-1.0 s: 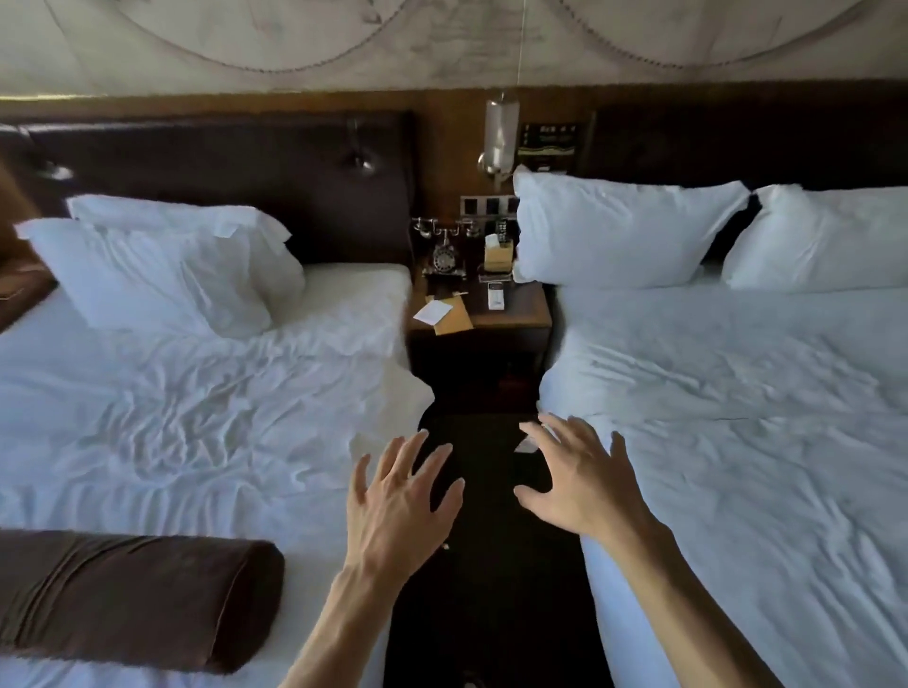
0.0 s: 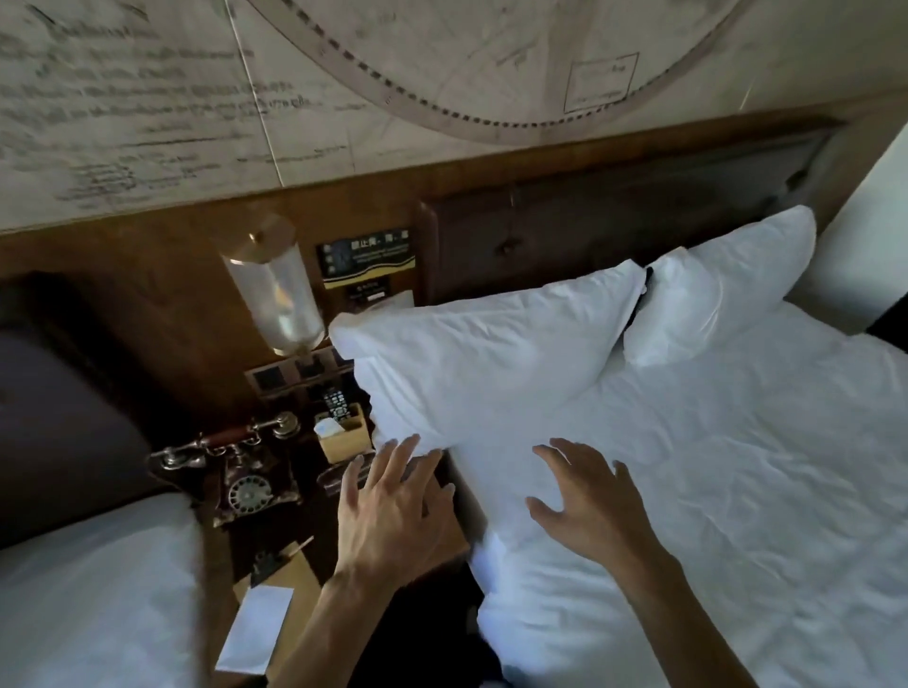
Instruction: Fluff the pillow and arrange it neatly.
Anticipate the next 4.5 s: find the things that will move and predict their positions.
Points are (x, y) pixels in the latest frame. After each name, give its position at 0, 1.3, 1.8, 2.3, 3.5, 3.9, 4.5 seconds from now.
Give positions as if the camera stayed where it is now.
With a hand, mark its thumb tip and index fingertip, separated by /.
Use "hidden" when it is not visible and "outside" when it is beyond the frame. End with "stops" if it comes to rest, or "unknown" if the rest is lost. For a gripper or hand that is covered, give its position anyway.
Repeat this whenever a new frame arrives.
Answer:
white pillow: (482, 362) (488, 359) (488, 365) (526, 344) (533, 336) stops
left hand: (449, 486)/(440, 453) (439, 319)/(426, 320) (450, 322)/(435, 332) (465, 312)/(454, 322) (482, 292)/(469, 303) (522, 309)/(519, 291) (501, 325)/(501, 306)
right hand: (527, 493)/(537, 441) (549, 298)/(552, 294) (562, 299)/(572, 313) (599, 261)/(608, 271) (591, 253)/(601, 267) (562, 288)/(557, 279) (602, 302)/(597, 288)

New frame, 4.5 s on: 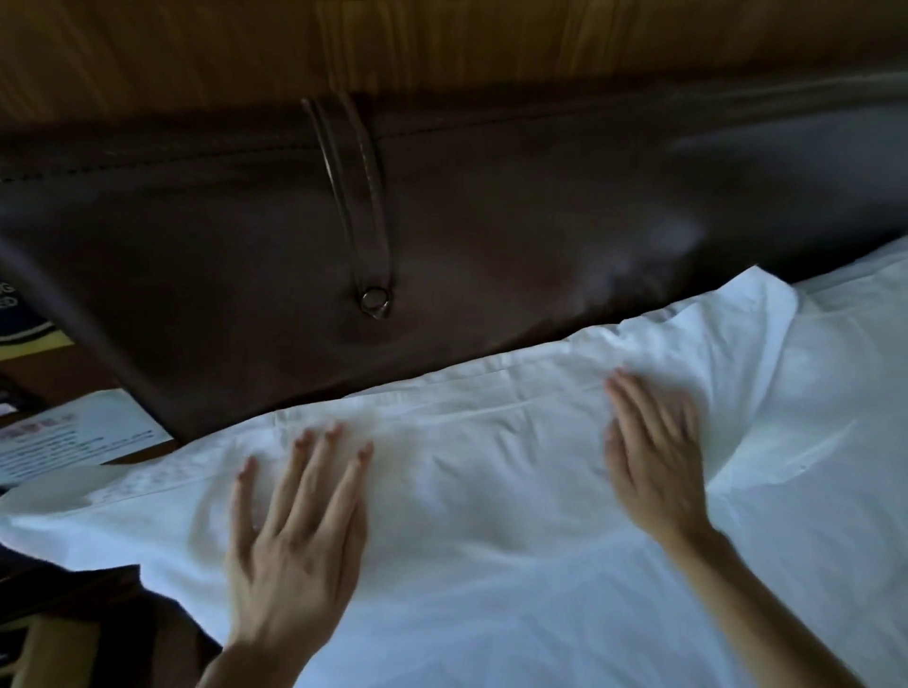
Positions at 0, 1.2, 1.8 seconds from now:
left hand: (344, 501)/(353, 443) (450, 621)/(459, 600) (495, 636)/(495, 600)
right hand: (618, 425)/(610, 384) (572, 574)/(537, 554) (548, 614)/(539, 582)

